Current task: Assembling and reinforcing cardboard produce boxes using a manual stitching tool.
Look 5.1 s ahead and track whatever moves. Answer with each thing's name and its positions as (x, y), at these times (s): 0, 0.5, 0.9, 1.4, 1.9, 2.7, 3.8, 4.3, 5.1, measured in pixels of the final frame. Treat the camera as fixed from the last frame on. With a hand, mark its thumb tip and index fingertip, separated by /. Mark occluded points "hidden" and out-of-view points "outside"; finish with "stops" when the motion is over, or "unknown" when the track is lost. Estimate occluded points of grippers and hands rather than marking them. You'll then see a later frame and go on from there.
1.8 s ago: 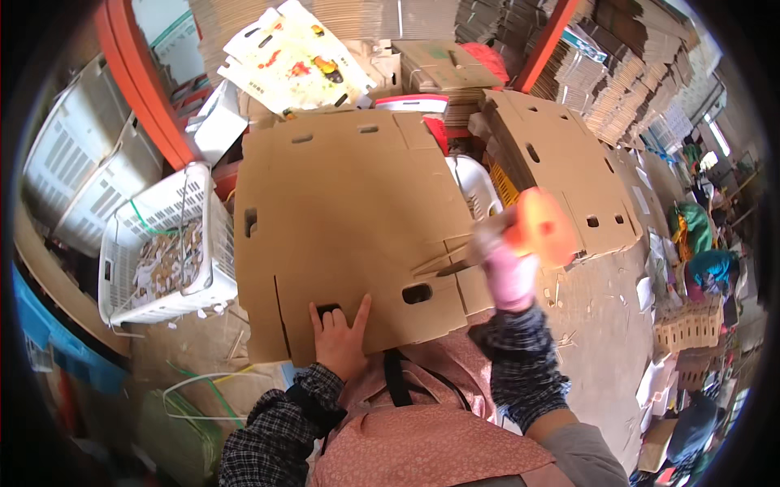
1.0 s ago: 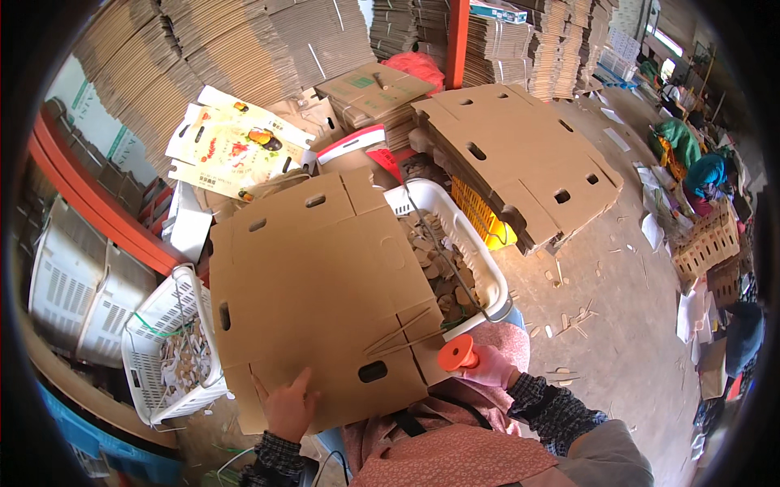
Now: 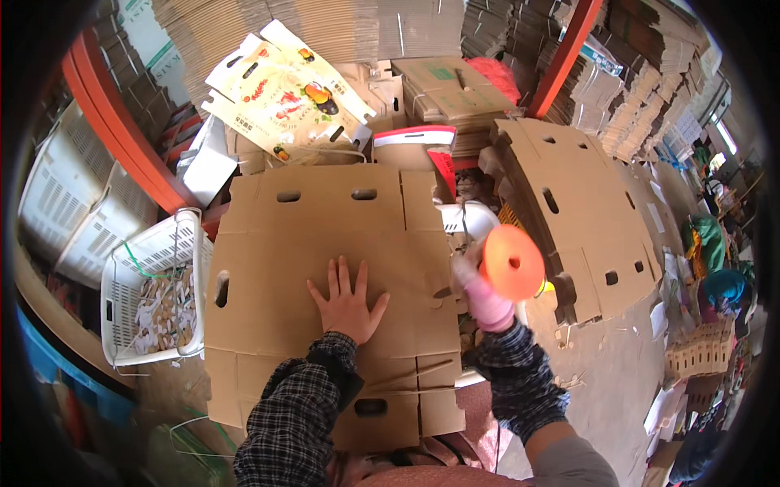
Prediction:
metal punch tool with orange handle: (490, 268) (464, 321) (488, 327) (481, 333) (490, 339) (567, 286) (549, 358) (539, 306) (501, 323)
stack of flat cardboard box blanks with oval holes: (331, 290) (331, 290) (350, 289) (341, 293) (357, 270) (358, 279) stops
right hand: (459, 252)/(470, 247) (446, 322)/(442, 323) (469, 325)/(463, 328) (466, 327)/(456, 325) (476, 333)/(468, 328) (546, 269)/(551, 273) (527, 347)/(528, 341) (529, 296)/(538, 289) (527, 302)/(545, 284)

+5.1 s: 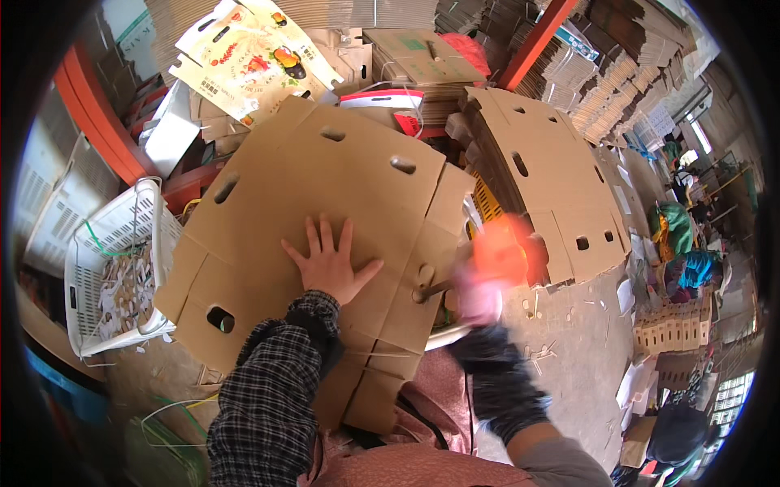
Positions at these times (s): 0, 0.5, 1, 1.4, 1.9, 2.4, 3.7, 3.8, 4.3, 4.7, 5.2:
metal punch tool with orange handle: (483, 265) (472, 285) (485, 282) (645, 235) (527, 252) (510, 271) (487, 265) (488, 263) (475, 266) (491, 257) (591, 255)
left hand: (377, 266)/(345, 222) (378, 263)/(343, 220) (377, 263)/(343, 219) (379, 265)/(346, 220) (375, 261)/(343, 218) (377, 260)/(343, 217) (475, 283)/(472, 269) (476, 286)/(469, 278) (375, 272)/(352, 235) (374, 272)/(353, 233) (371, 277)/(351, 240)
right hand: (509, 241)/(527, 223) (441, 282)/(451, 285) (452, 265)/(459, 267) (623, 187)/(619, 199) (530, 227)/(517, 241) (486, 258)/(490, 259) (453, 266)/(463, 241) (447, 270)/(456, 263) (444, 260)/(454, 264) (447, 252)/(458, 251) (607, 239)/(590, 244)

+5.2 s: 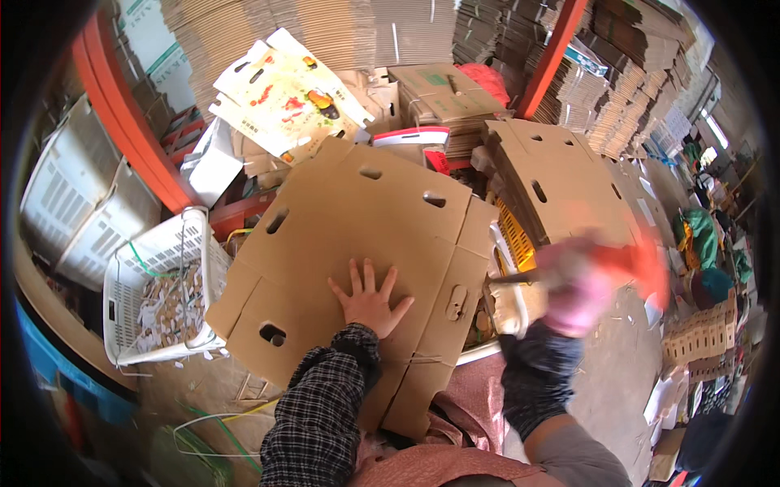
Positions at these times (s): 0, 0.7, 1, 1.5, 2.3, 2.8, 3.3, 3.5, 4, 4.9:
metal punch tool with orange handle: (585, 268) (573, 304) (509, 268) (619, 260) (622, 253) (469, 325) (469, 313) (500, 291) (491, 309) (499, 334)
stack of flat cardboard box blanks with oval holes: (357, 274) (357, 274) (357, 274) (357, 274) (357, 274) (352, 273) (361, 269) (376, 264) (379, 267) (385, 277)
left hand: (409, 300)/(390, 268) (459, 321)/(446, 274) (413, 286)/(395, 253) (396, 285)/(379, 257) (399, 281)/(380, 252) (215, 267)/(191, 267) (233, 271)/(242, 286) (247, 279)/(253, 291) (249, 283)/(243, 295) (423, 290)/(395, 256)
right hand: (597, 253)/(585, 259) (551, 296)/(552, 301) (478, 263)/(500, 240) (596, 226)/(589, 247) (598, 242)/(602, 253) (448, 319)/(450, 312) (455, 307)/(454, 306) (483, 293)/(481, 293) (477, 303)/(476, 299) (487, 322)/(489, 320)

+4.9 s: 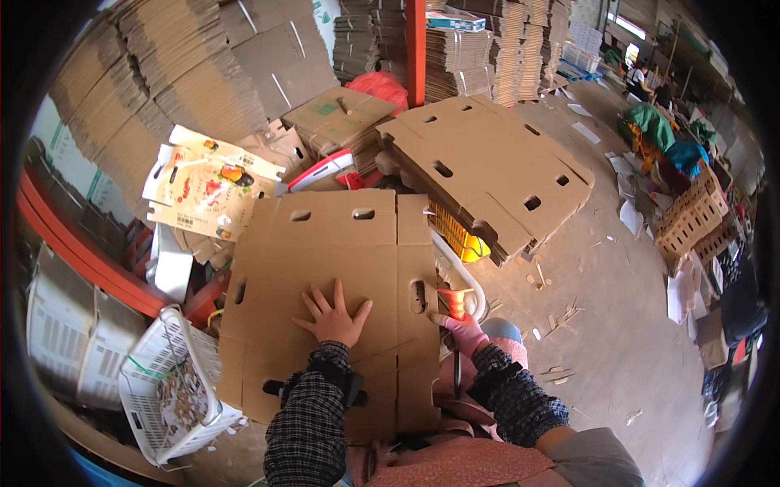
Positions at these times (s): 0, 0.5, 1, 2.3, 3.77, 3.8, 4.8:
metal punch tool with orange handle: (457, 317) (453, 258) (438, 268) (533, 219) (479, 305) (480, 306) (688, 265)
stack of flat cardboard box blanks with oval holes: (331, 307) (327, 304) (327, 304) (327, 304) (353, 327) (359, 328) hidden
left hand: (367, 306)/(334, 286) (374, 303)/(335, 285) (374, 297)/(335, 283) (373, 296)/(331, 279) (215, 362)/(232, 354) (216, 361)/(234, 353) (506, 192)/(496, 195)
right hand: (440, 311)/(443, 307) (431, 251)/(440, 252) (423, 267)/(429, 260) (460, 230)/(486, 200) (457, 309)/(447, 308) (460, 314)/(452, 312) (680, 274)/(684, 268)

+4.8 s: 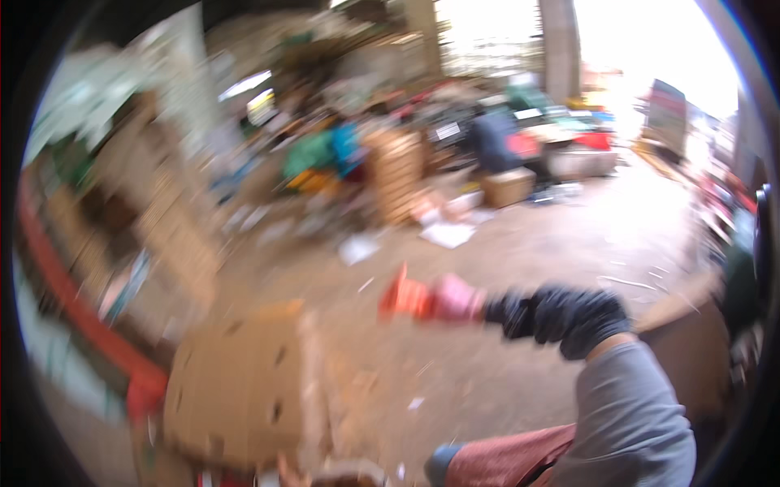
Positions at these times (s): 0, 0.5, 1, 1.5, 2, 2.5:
metal punch tool with orange handle: (427, 301) (655, 441) hidden (698, 438) (704, 398) (677, 443)
bundle of brown cardboard sheets: (676, 347) (676, 347) (676, 347) (676, 347) (676, 347) (682, 369)
left hand: (292, 442)/(290, 435) (540, 291)/(508, 294) unknown
right hand: (428, 316)/(426, 306) (647, 446)/(645, 445) unknown

